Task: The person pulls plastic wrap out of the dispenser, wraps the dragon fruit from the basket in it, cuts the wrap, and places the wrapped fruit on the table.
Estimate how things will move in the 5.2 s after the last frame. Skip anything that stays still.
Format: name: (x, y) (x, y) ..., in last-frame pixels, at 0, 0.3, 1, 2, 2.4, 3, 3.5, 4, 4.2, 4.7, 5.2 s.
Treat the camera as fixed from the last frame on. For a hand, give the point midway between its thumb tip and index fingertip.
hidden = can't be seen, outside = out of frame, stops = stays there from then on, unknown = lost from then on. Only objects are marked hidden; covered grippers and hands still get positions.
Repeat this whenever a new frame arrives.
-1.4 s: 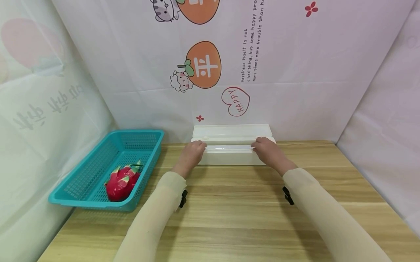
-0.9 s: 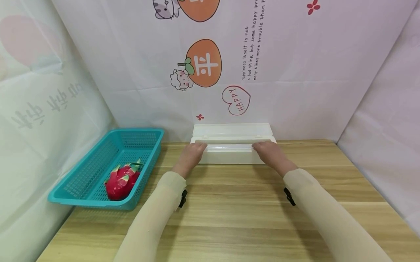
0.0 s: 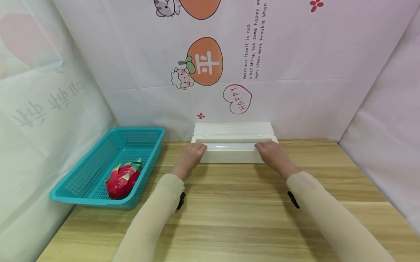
clear plastic wrap: (232, 147) (232, 147) (233, 147) (233, 148) (233, 148) (234, 147) (234, 149) (234, 149) (234, 150) (235, 150) (235, 155)
left hand: (207, 147) (207, 147) (207, 148) (206, 152) (205, 151) (204, 149) (202, 150) (198, 151) (197, 153) (196, 153) (197, 160)
right hand: (263, 147) (264, 147) (266, 147) (268, 149) (270, 149) (274, 149) (279, 148) (284, 147) (286, 148) (288, 153) (288, 162)

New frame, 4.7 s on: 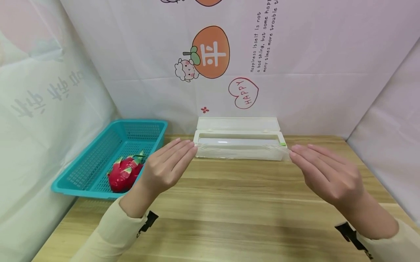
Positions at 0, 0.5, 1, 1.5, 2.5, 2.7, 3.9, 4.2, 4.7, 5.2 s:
clear plastic wrap: (241, 150) (242, 154) (243, 157) (242, 167) (241, 182) (241, 183) (239, 185) stops
left hand: (200, 151) (201, 158) (204, 164) (207, 178) (209, 212) (210, 215) (211, 221) (209, 221) (208, 223) (205, 225)
right hand: (300, 155) (300, 165) (302, 168) (296, 185) (287, 219) (281, 222) (273, 232) (272, 232) (273, 234) (270, 231)

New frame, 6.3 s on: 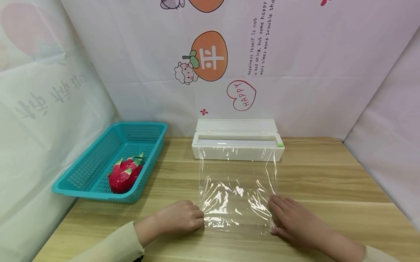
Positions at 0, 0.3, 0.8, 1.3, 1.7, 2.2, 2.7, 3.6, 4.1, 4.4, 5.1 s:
left hand: (203, 223) (202, 219) (196, 210) (173, 172) (151, 158) (140, 162) (137, 165) stops

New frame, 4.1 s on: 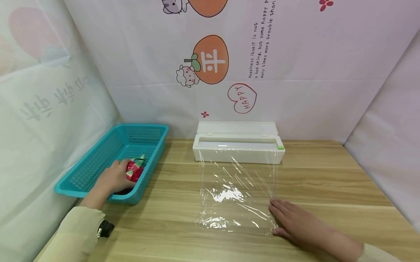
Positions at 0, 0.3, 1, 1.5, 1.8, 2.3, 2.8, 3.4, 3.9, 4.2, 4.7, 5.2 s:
red dragon fruit with green leaves: (128, 175) (128, 175) (129, 171) (129, 163) (128, 159) (127, 152) (128, 150) (132, 149) (140, 146) (148, 147) (165, 148) (179, 153)
left hand: (139, 172) (139, 172) (137, 169) (135, 165) (134, 161) (133, 157) (133, 156) (136, 154) (146, 153) (154, 153) (171, 156) (184, 160)

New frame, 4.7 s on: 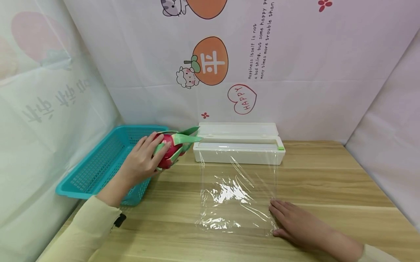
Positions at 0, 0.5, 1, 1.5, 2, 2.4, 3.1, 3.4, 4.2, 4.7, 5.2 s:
red dragon fruit with green leaves: (165, 150) (179, 154) (192, 159) (204, 162) (217, 165) (226, 168) (236, 174) (238, 175) stops
left hand: (171, 157) (184, 161) (197, 165) (209, 167) (220, 170) (229, 172) (240, 179) (241, 181) (244, 181) stops

